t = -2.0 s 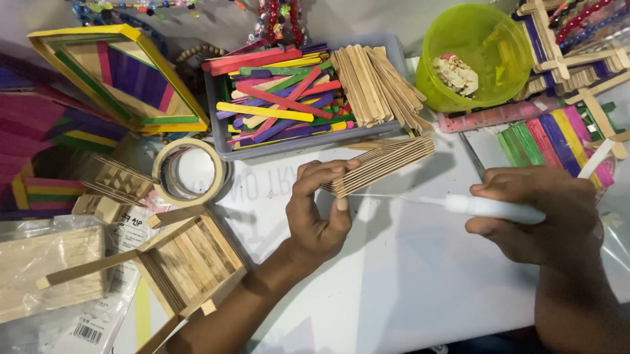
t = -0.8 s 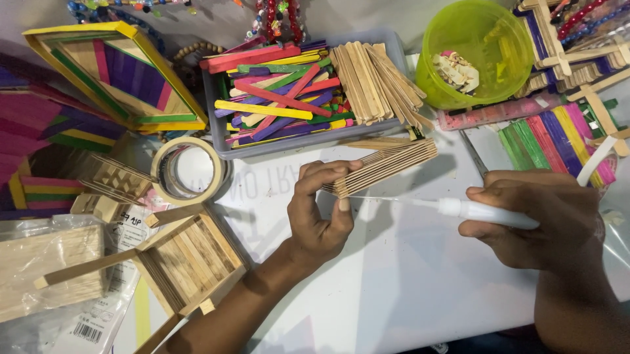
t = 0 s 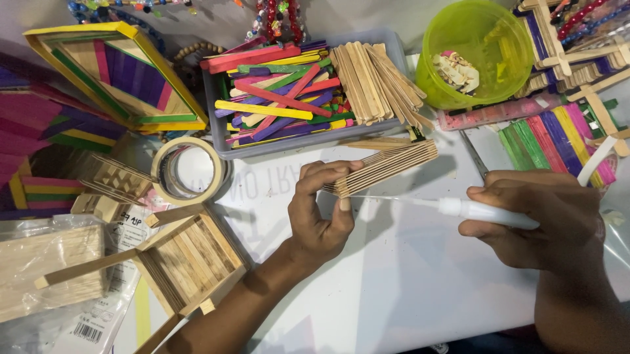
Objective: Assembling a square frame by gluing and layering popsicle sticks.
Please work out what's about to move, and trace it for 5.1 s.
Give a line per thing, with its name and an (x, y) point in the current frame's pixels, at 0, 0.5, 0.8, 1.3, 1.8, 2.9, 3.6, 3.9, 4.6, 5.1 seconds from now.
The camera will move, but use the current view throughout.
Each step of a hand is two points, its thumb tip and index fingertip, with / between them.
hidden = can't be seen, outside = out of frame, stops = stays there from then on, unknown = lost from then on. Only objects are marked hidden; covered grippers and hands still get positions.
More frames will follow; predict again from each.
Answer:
square popsicle stick frame: (381, 167) (382, 168) (382, 168) (364, 181) (366, 181) (419, 248) (421, 223) (423, 180) (395, 160) (406, 175)
white glue bottle with long nozzle: (487, 213) (488, 213) (490, 211) (535, 136) (462, 169) (467, 202) (493, 184) (575, 158) (526, 173) (540, 195)
left hand: (346, 196)/(343, 176) (346, 197)/(343, 177) (345, 197)/(343, 177) (314, 172)/(319, 152) (316, 170)/(322, 150) (412, 233)/(412, 215) (403, 223)/(407, 199) (384, 198)/(373, 173) (360, 204)/(338, 184) (367, 213)/(349, 195)
right hand: (464, 225)/(479, 190) (463, 225)/(478, 193) (465, 224)/(480, 189) (511, 147)/(511, 124) (422, 180)/(430, 158) (423, 234)/(430, 218) (459, 206)/(457, 186) (549, 169)/(586, 144) (506, 198)/(501, 157) (505, 206)/(511, 176)

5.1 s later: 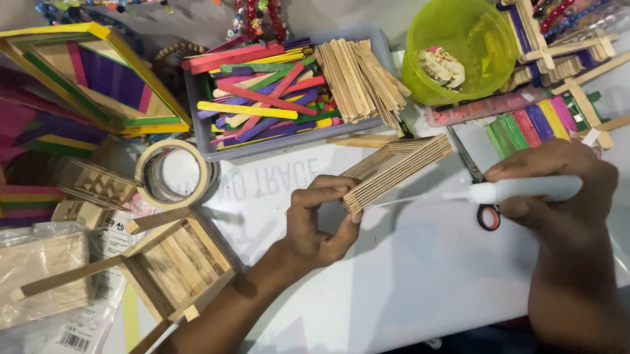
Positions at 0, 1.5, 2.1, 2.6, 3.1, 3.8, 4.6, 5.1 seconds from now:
square popsicle stick frame: (394, 173) (392, 176) (393, 175) (372, 185) (364, 181) (362, 176) (368, 187) (367, 193)
white glue bottle with long nozzle: (527, 190) (515, 200) (525, 196) (562, 105) (462, 132) (458, 126) stops
left hand: (356, 213)/(337, 195) (354, 213)/(336, 196) (354, 214)/(336, 193) (325, 184)/(320, 174) (322, 173)/(315, 168) (330, 166)/(318, 154) (334, 171)/(325, 151) (344, 177)/(333, 153)
right hand: (494, 201)/(498, 171) (484, 216)/(486, 178) (486, 210)/(498, 174) (552, 113)/(550, 91) (462, 140)/(463, 117) (482, 149)/(500, 138) (415, 170)/(408, 166) (438, 170)/(432, 146)

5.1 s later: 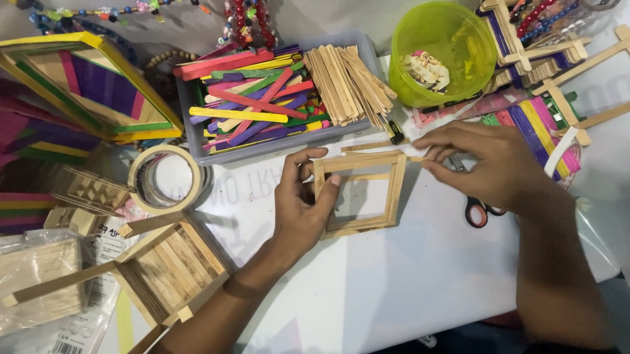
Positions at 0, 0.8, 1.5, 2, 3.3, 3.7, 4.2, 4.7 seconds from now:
square popsicle stick frame: (358, 193) (362, 190) (361, 190) (363, 198) (369, 179) (374, 183) (374, 179) (352, 169)
plain wooden popsicle stick: (384, 160) (366, 168) (380, 155) (361, 165) hidden hidden hidden hidden
left hand: (336, 177)/(325, 155) (332, 177)/(337, 165) (326, 178)/(335, 156) (326, 174)/(340, 164) (326, 208)/(319, 176) (334, 212)/(329, 182) (331, 207)/(336, 185) (307, 190)/(302, 152)
right hand: (426, 169)/(420, 146) (412, 176)/(405, 159) (419, 161)/(426, 149) (387, 167)/(394, 164) (417, 172)/(428, 166) (421, 178)/(434, 178) (421, 183)/(434, 181) (397, 192)/(410, 165)

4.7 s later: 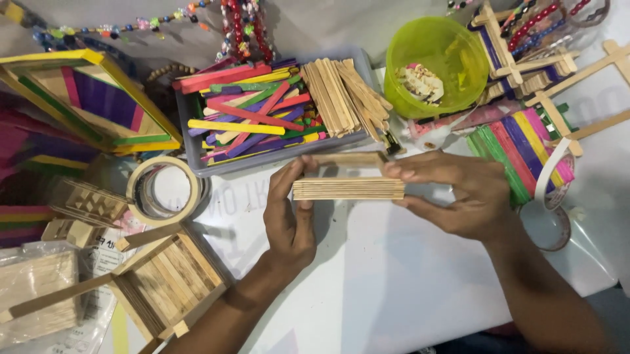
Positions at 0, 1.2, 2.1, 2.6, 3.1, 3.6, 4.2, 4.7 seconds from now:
square popsicle stick frame: (348, 180) (362, 176) (360, 181) (365, 193) stops
left hand: (303, 201)/(298, 163) (321, 209)/(322, 186) (315, 211)/(317, 188) (318, 218)/(325, 201) stops
right hand: (392, 202)/(404, 176) (411, 183)/(418, 186) (403, 195)/(405, 171) (411, 212)/(414, 212) (413, 209)/(412, 209) (412, 209)/(408, 204) stops

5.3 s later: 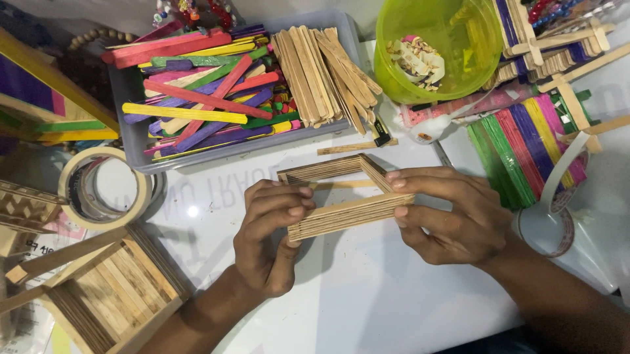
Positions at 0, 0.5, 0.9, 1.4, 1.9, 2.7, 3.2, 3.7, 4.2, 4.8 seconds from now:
square popsicle stick frame: (345, 197) (345, 196) (345, 196) (345, 197) (345, 198) (347, 200) (344, 201) (345, 202) (355, 208) (356, 216)
left hand: (292, 235)/(298, 216) (293, 235)/(299, 217) (294, 234)/(300, 218) (294, 233)/(300, 217) (294, 234)/(300, 218) (291, 230)/(297, 208) (285, 227)/(291, 200) (285, 226)/(290, 198) (298, 223)/(289, 203) (294, 210)/(302, 202)
right hand: (400, 218)/(401, 211) (397, 215)/(401, 206) (397, 218)/(401, 207) (397, 217)/(400, 206) (398, 218)/(400, 205) (396, 215)/(409, 198) (395, 217)/(413, 196) (400, 211)/(414, 205) (411, 192)/(419, 188) (414, 179)/(414, 167)

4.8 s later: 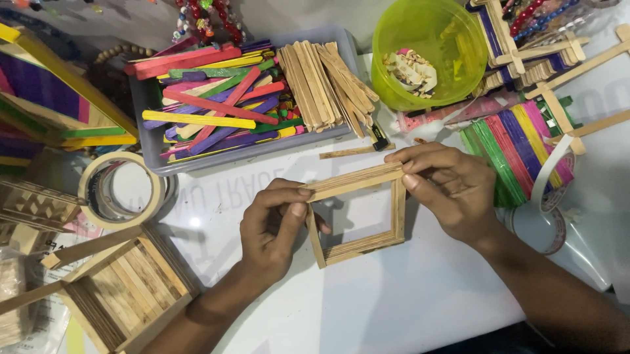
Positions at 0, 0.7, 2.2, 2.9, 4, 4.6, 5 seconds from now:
square popsicle stick frame: (355, 213) (352, 213) (331, 213) (341, 204) (336, 195) stops
white glue bottle with long nozzle: (426, 133) (426, 133) (427, 133) (478, 145) (448, 221) (446, 231) (447, 233)
left hand: (297, 208)/(305, 200) (293, 204)/(303, 189) (285, 201)/(286, 185) (298, 235)/(291, 214) (303, 224)/(296, 207) stops
right hand: (409, 179)/(409, 168) (403, 179)/(406, 174) (422, 147)/(446, 135) (475, 159)/(495, 141) (435, 235)/(440, 202) (430, 241)/(436, 210) (429, 245)/(436, 209)

